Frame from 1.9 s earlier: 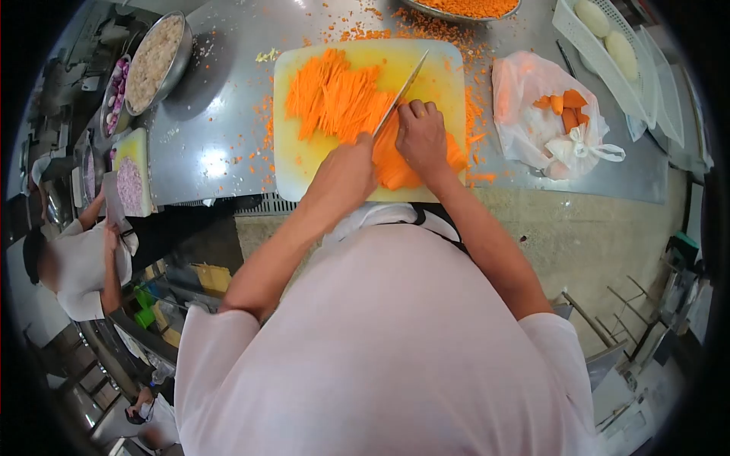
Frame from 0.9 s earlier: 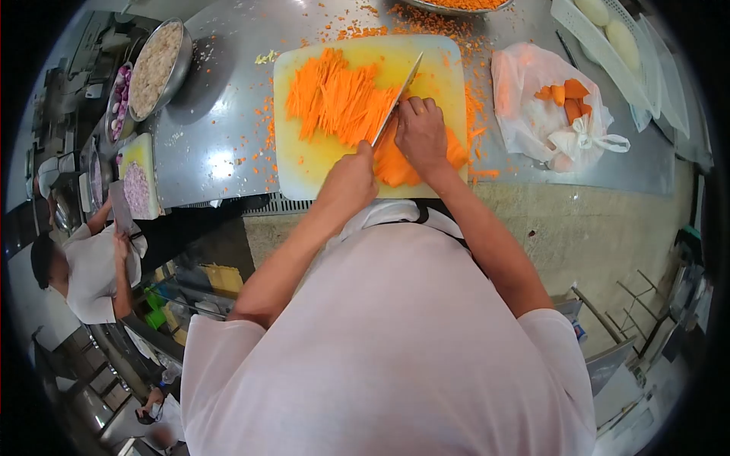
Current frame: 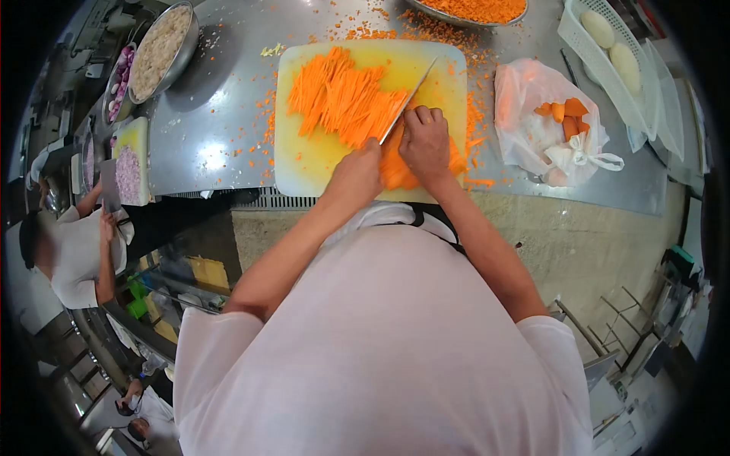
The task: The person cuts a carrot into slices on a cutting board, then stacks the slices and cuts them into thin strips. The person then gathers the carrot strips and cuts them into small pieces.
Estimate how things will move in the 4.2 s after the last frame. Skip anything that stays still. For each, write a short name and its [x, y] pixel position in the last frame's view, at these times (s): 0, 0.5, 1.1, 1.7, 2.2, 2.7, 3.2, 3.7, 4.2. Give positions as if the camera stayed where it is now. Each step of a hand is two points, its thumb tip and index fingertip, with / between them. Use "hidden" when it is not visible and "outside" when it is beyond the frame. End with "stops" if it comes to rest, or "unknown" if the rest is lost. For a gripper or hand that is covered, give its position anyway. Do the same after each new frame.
cleaver with wooden handle: [408, 101] [411, 98] [417, 95] [416, 99] [421, 102] [423, 102] [421, 108] [421, 111] [417, 116]
left hand: [370, 162]/[366, 158] [373, 156]/[370, 151] [380, 146]/[376, 143] [373, 156]/[369, 149] [381, 161]/[377, 154] [380, 162]/[377, 154] [373, 161]/[371, 156] [376, 166]/[374, 161] [371, 173]/[365, 169]
right hand: [408, 124]/[408, 115] [409, 124]/[409, 114] [412, 123]/[412, 114] [415, 126]/[414, 116] [418, 129]/[417, 123] stops

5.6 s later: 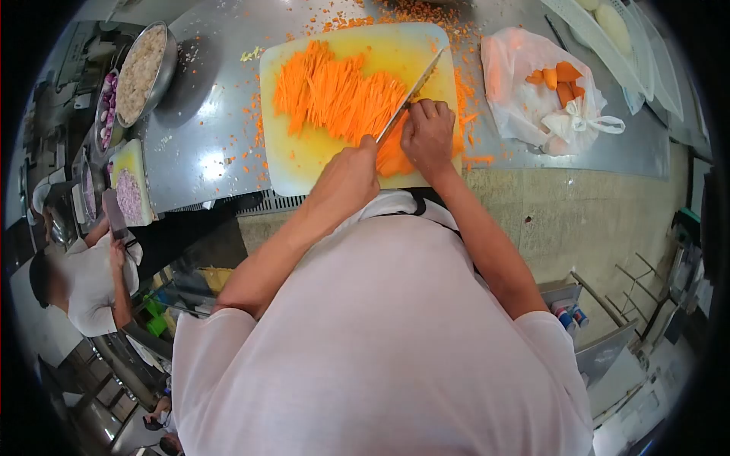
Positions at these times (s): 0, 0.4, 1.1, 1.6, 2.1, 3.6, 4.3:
cleaver with wooden handle: [411, 96] [417, 92] [419, 100] [423, 101] [416, 115] [424, 104] [382, 106]
pile of carrot strips: [338, 93] [338, 93] [338, 93] [338, 93] [338, 93] [338, 93] [316, 95]
left hand: [368, 163]/[364, 158] [376, 150]/[373, 144] [375, 157]/[370, 150] [378, 159]/[376, 152] [364, 179]/[363, 169] [383, 156]/[376, 152] [356, 157]/[348, 156]
right hand: [411, 120]/[413, 113] [417, 121]/[420, 114] [417, 119]/[418, 111] [419, 119]/[422, 113] [421, 124]/[423, 114] [420, 121]/[423, 118] [404, 134]/[423, 106]

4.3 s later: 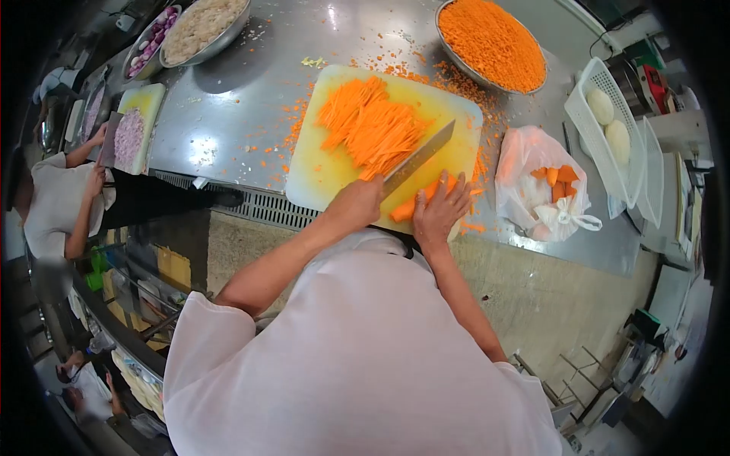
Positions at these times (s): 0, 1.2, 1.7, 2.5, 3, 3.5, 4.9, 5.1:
cleaver with wooden handle: [419, 157] [432, 143] [427, 154] [436, 147] [430, 154] [427, 159] [437, 156] [437, 154]
stack of carrot slices: [420, 201] [412, 180] [412, 183] [411, 182] [413, 185] [414, 185] [419, 184] [421, 185]
pile of carrot strips: [370, 125] [392, 134] stops
left hand: [380, 193]/[374, 189] [395, 184]/[388, 184] [386, 197]/[378, 196] [396, 189]/[384, 192] [391, 195]/[382, 197] [389, 203]/[379, 205] [405, 200]/[391, 205] [406, 195]/[395, 200]
right hand: [424, 187]/[448, 169] [428, 160]/[429, 154] [427, 160]/[429, 154] [430, 156]/[433, 149] [431, 160]/[434, 153] [431, 166]/[434, 159] [438, 166]/[439, 160] [438, 165]/[439, 159]

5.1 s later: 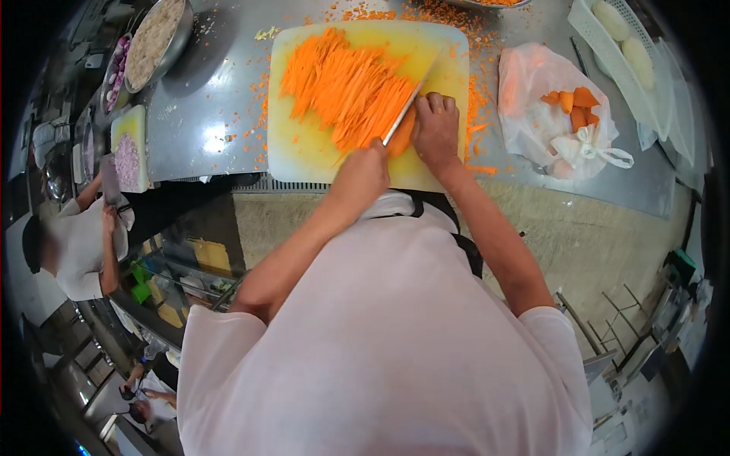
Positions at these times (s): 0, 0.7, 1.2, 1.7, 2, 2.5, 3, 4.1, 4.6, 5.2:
cleaver with wooden handle: [413, 95] [416, 93] [422, 91] [423, 98] [426, 96] [431, 93] [411, 94] [442, 93] [448, 94] [450, 100]
stack of carrot slices: [406, 132] [407, 130] [414, 127] [414, 131] [414, 133] [417, 131] [427, 129] [430, 130] [432, 133] [437, 133]
left hand: [386, 149]/[376, 157] [385, 150]/[375, 156] [395, 145]/[383, 151] [393, 157]/[384, 165] [397, 156]/[385, 165] [405, 144]/[394, 153] [386, 138]/[375, 148] [415, 145]/[407, 149] [416, 152]/[407, 160] [420, 153]/[412, 157]
right hand: [421, 107]/[420, 100] [420, 106]/[419, 99] [428, 115]/[427, 109] [428, 117]/[427, 109] [429, 118]/[428, 110] [429, 118]/[428, 109] [443, 124]/[444, 111] [445, 119]/[439, 114] [447, 124]/[442, 121] [449, 123]/[445, 120]

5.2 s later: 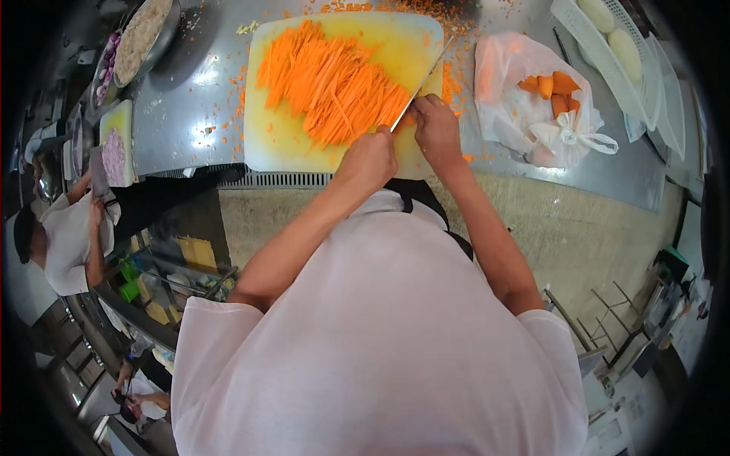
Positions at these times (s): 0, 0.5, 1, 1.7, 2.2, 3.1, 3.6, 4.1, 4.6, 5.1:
cleaver with wooden handle: [421, 84] [425, 80] [427, 81] [438, 89] [438, 92] [285, 44] [305, 73] [268, 64] [279, 50] [295, 74]
pile of carrot strips: [331, 82] [331, 82] [331, 82] [331, 82] [331, 82] [340, 82] [330, 75] [320, 71] [328, 79] [344, 73]
left hand: [391, 138]/[383, 143] [392, 137]/[383, 144] [394, 133]/[387, 137] [404, 138]/[394, 143] [401, 142]/[391, 147] [256, 103]/[252, 115] [291, 119]/[289, 129] [252, 116]/[249, 128] [253, 96]/[251, 101] [353, 110]/[345, 120]
right hand: [421, 109]/[416, 106] [421, 113]/[419, 110] [423, 111]/[419, 109] [428, 120]/[426, 117] [430, 121]/[429, 120] [372, 108]/[416, 84] [314, 87]/[381, 62] [287, 83]/[343, 57] [291, 87]/[371, 63] [308, 71]/[340, 20]

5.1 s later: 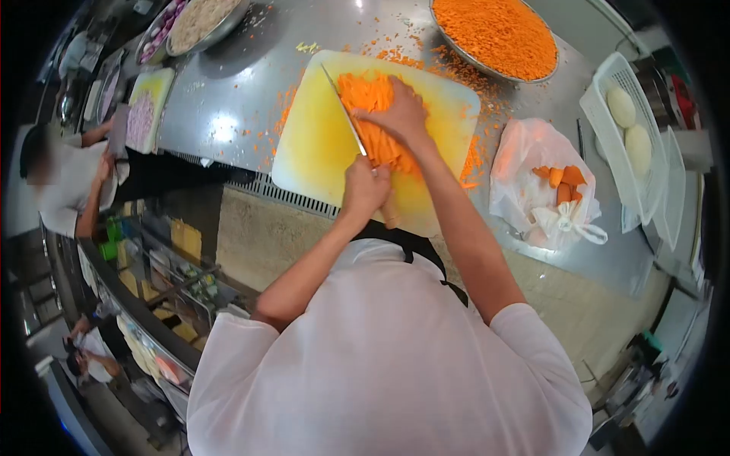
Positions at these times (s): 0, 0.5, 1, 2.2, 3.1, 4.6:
cleaver with wooden handle: [344, 112] [296, 170] [348, 150] [380, 93] [337, 115] [305, 52]
pile of carrot strips: [382, 120] [383, 138] [393, 139] [368, 122] [344, 105] [350, 125]
left hand: [385, 161]/[376, 168] [328, 210]/[330, 214] [386, 191]/[389, 198] [335, 74]/[337, 72] [299, 81]/[312, 77] [264, 92]/[253, 99]
right hand: [355, 112]/[396, 72] [386, 120]/[407, 75] [406, 97]/[399, 75] [343, 174]/[388, 143] [348, 122]/[368, 92] [380, 113]/[384, 100]

